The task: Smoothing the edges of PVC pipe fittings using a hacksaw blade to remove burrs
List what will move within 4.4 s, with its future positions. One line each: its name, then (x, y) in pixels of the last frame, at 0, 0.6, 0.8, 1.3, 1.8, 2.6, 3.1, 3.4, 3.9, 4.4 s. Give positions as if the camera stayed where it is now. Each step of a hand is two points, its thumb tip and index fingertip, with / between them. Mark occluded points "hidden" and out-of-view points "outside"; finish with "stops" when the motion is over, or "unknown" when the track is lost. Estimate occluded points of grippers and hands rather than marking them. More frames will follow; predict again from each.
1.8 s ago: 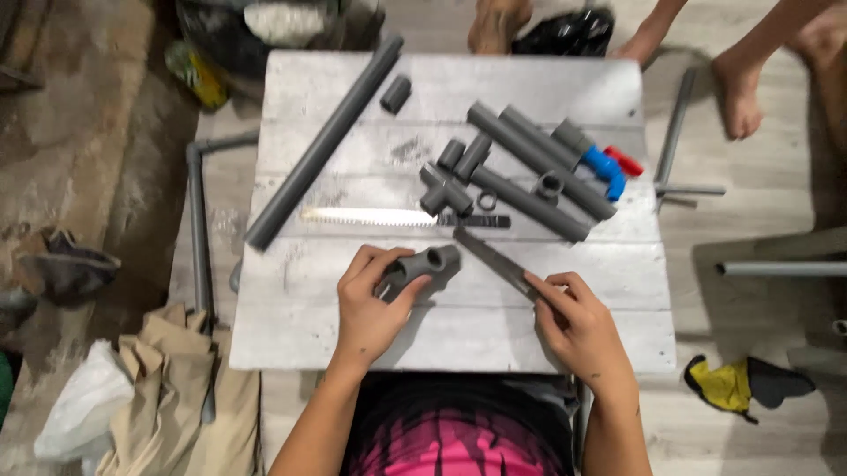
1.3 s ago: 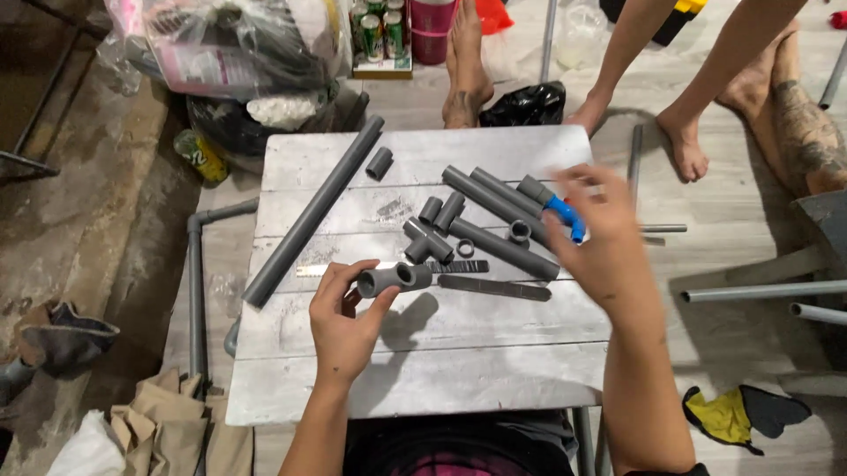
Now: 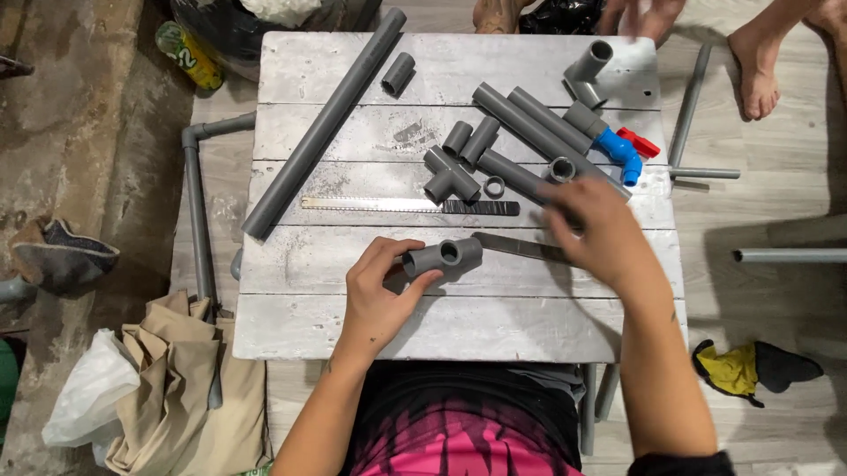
gray PVC fitting with side hole: (442, 258) (427, 261) (426, 262) (425, 270) (434, 271) (430, 280) (430, 264) (432, 261) (439, 261) (426, 253)
gray PVC tee fitting: (586, 74) (596, 74) (598, 77) (475, 264) (479, 264) (476, 269) (473, 268) (476, 267) (482, 267) (519, 248)
left hand: (441, 271)/(422, 246) (433, 275)/(414, 237) (430, 276)/(413, 240) (447, 284)/(426, 249) (455, 284)/(434, 249) (452, 283)/(440, 251) (451, 283)/(422, 224) (449, 274)/(413, 212) (450, 296)/(419, 207) (440, 281)/(414, 206)
right hand: (544, 216)/(539, 196) (594, 98)/(601, 58) (606, 91)/(606, 67) (496, 281)/(488, 264) (497, 284)/(495, 272) (491, 293)/(496, 279) (483, 285)/(490, 253) (479, 280)/(488, 244) (485, 273)/(490, 242) (515, 257)/(525, 226)

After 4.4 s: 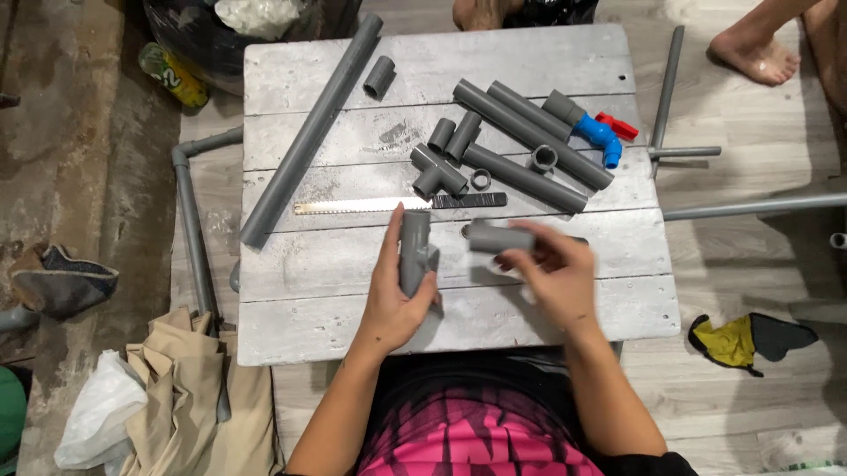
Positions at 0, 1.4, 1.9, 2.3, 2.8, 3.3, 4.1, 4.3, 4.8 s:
gray PVC fitting with side hole: (414, 251) (395, 264) (400, 265) (403, 259) (404, 267) (414, 264) (445, 268) (421, 252) (439, 257)
flat dark file with rounded ends: hidden (527, 238) (511, 263) (501, 279) (500, 254) (433, 273) (446, 261) (446, 265) (448, 252)
gray PVC tee fitting: (499, 238) (574, 87) stops
left hand: (429, 277)/(399, 207) (402, 259)/(386, 227) (390, 258)/(388, 222) (398, 254)/(391, 212) (394, 274)/(388, 231) (438, 279)/(394, 259) (449, 274)/(431, 261) (425, 256)/(411, 242) (440, 270)/(427, 248)
right hand: (500, 249)/(507, 218) (534, 245)/(531, 226) (520, 256)/(519, 259) (504, 273)/(509, 283) (510, 268)/(512, 249) (447, 292)/(429, 256) (462, 285)/(445, 244) (457, 300)/(442, 255) (463, 297)/(448, 241)

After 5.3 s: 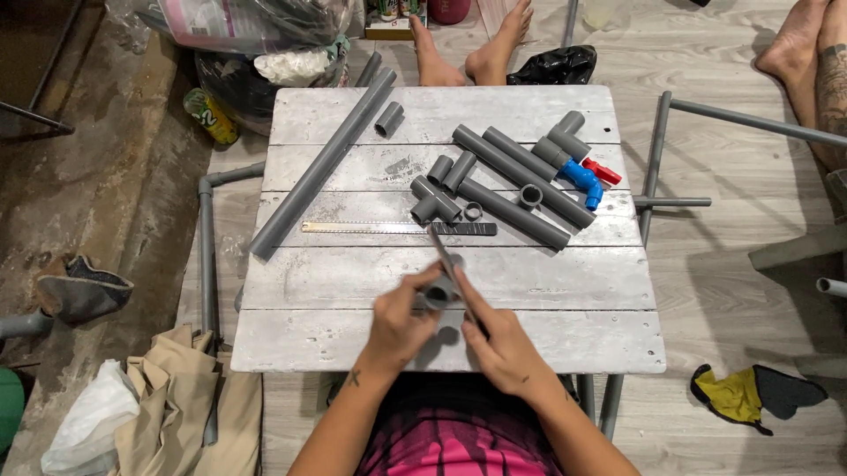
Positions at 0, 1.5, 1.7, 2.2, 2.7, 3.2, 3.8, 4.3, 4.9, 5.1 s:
left hand: (447, 298)/(437, 273) (458, 295)/(439, 276) (460, 296)/(437, 275) (456, 294)/(430, 263) (446, 288)/(427, 259) (462, 295)/(446, 263) (455, 283)/(437, 256) (456, 288)/(441, 263) (451, 282)/(439, 260) (448, 284)/(436, 259)
right hand: (461, 325)/(455, 268) (486, 309)/(469, 277) (486, 310)/(471, 278) (474, 315)/(462, 281) (472, 313)/(457, 275) (476, 309)/(464, 265) (476, 312)/(462, 268) stops

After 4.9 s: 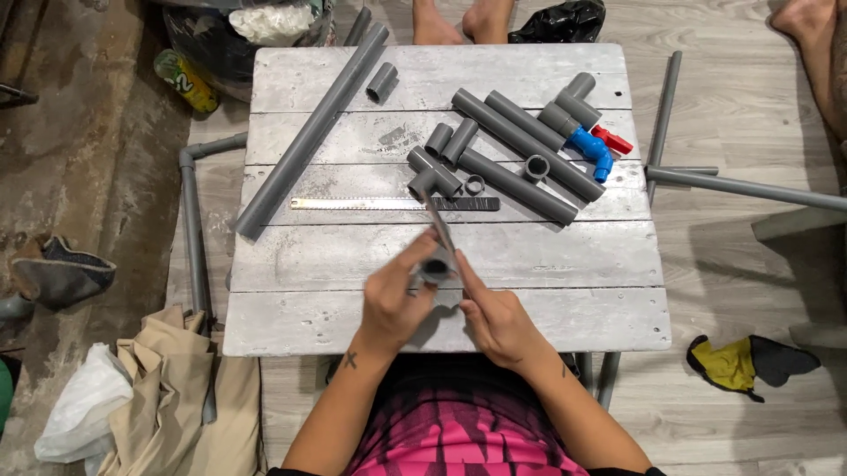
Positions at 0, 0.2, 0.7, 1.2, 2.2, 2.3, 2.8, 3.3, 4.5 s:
gray PVC fitting with side hole: (437, 259) (435, 257) (441, 266) (454, 275) (425, 253) (428, 257) (422, 252) (451, 272) (418, 263)
flat dark file with rounded ends: (451, 251) (451, 248) (454, 253) (459, 240) (447, 259) (447, 255) (448, 261) (461, 243) (497, 231)
left hand: (449, 263)/(437, 240) (446, 265)/(434, 239) (448, 267)/(444, 244) (458, 277)/(462, 255) (435, 263)/(424, 236) (442, 264)/(431, 239) (434, 255)/(424, 232) (455, 275)/(454, 250) (385, 253)/(386, 219)
right hand: (467, 301)/(455, 249) (471, 299)/(458, 249) (472, 297)/(459, 244) (476, 297)/(467, 243) (455, 312)/(450, 257) (450, 313)/(449, 254) (453, 312)/(447, 253) (461, 306)/(466, 241) (488, 283)/(519, 228)

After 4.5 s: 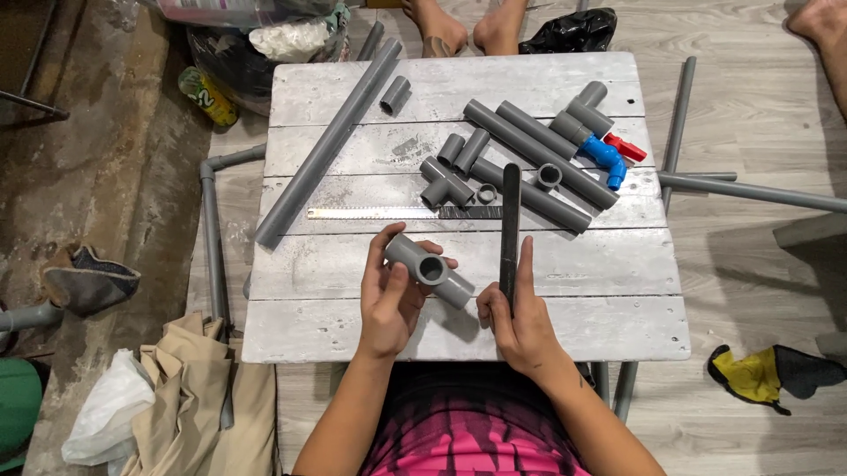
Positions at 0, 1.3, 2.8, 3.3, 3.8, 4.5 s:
gray PVC fitting with side hole: (430, 271) (411, 267) (411, 271) (417, 276) (448, 294) (457, 293)
flat dark file with rounded ends: (508, 239) (494, 246) (486, 246) (519, 282) (492, 372) (473, 372)
left hand: (398, 262)/(399, 228) (407, 271)/(392, 217) (412, 273)/(396, 225) (418, 275)/(402, 228) (442, 280)/(459, 251) (457, 293)/(473, 259)
right hand: (500, 291)/(530, 236) (497, 296)/(507, 240) (500, 291)/(490, 250) (500, 292)/(495, 288) (468, 313)/(463, 293) (469, 311)/(460, 301)

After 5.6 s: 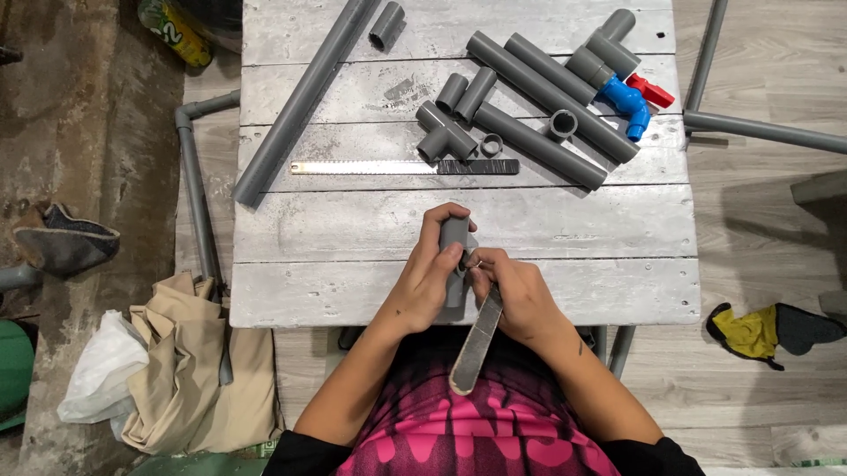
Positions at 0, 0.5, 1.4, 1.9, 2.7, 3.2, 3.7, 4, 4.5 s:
gray PVC fitting with side hole: (453, 262) (452, 261) (439, 239) (453, 236) (461, 242) (469, 248) (463, 245) (453, 237) (465, 246)
flat dark file with rounded ends: (482, 329) (482, 334) (500, 239) (476, 221) (494, 205) (485, 222) stops
left hand: (455, 242)/(467, 214) (454, 240)/(467, 214) (432, 238)/(437, 192) (477, 252)/(443, 225) (483, 260)/(451, 233) (487, 262)/(477, 249) (475, 252)/(463, 241) (475, 250)/(446, 233) (484, 256)/(467, 243)
right hand: (475, 266)/(469, 261) (470, 272)/(465, 265) (506, 255)/(493, 214) (490, 260)/(482, 214) (511, 255)/(502, 201) (490, 273)/(487, 207) stops

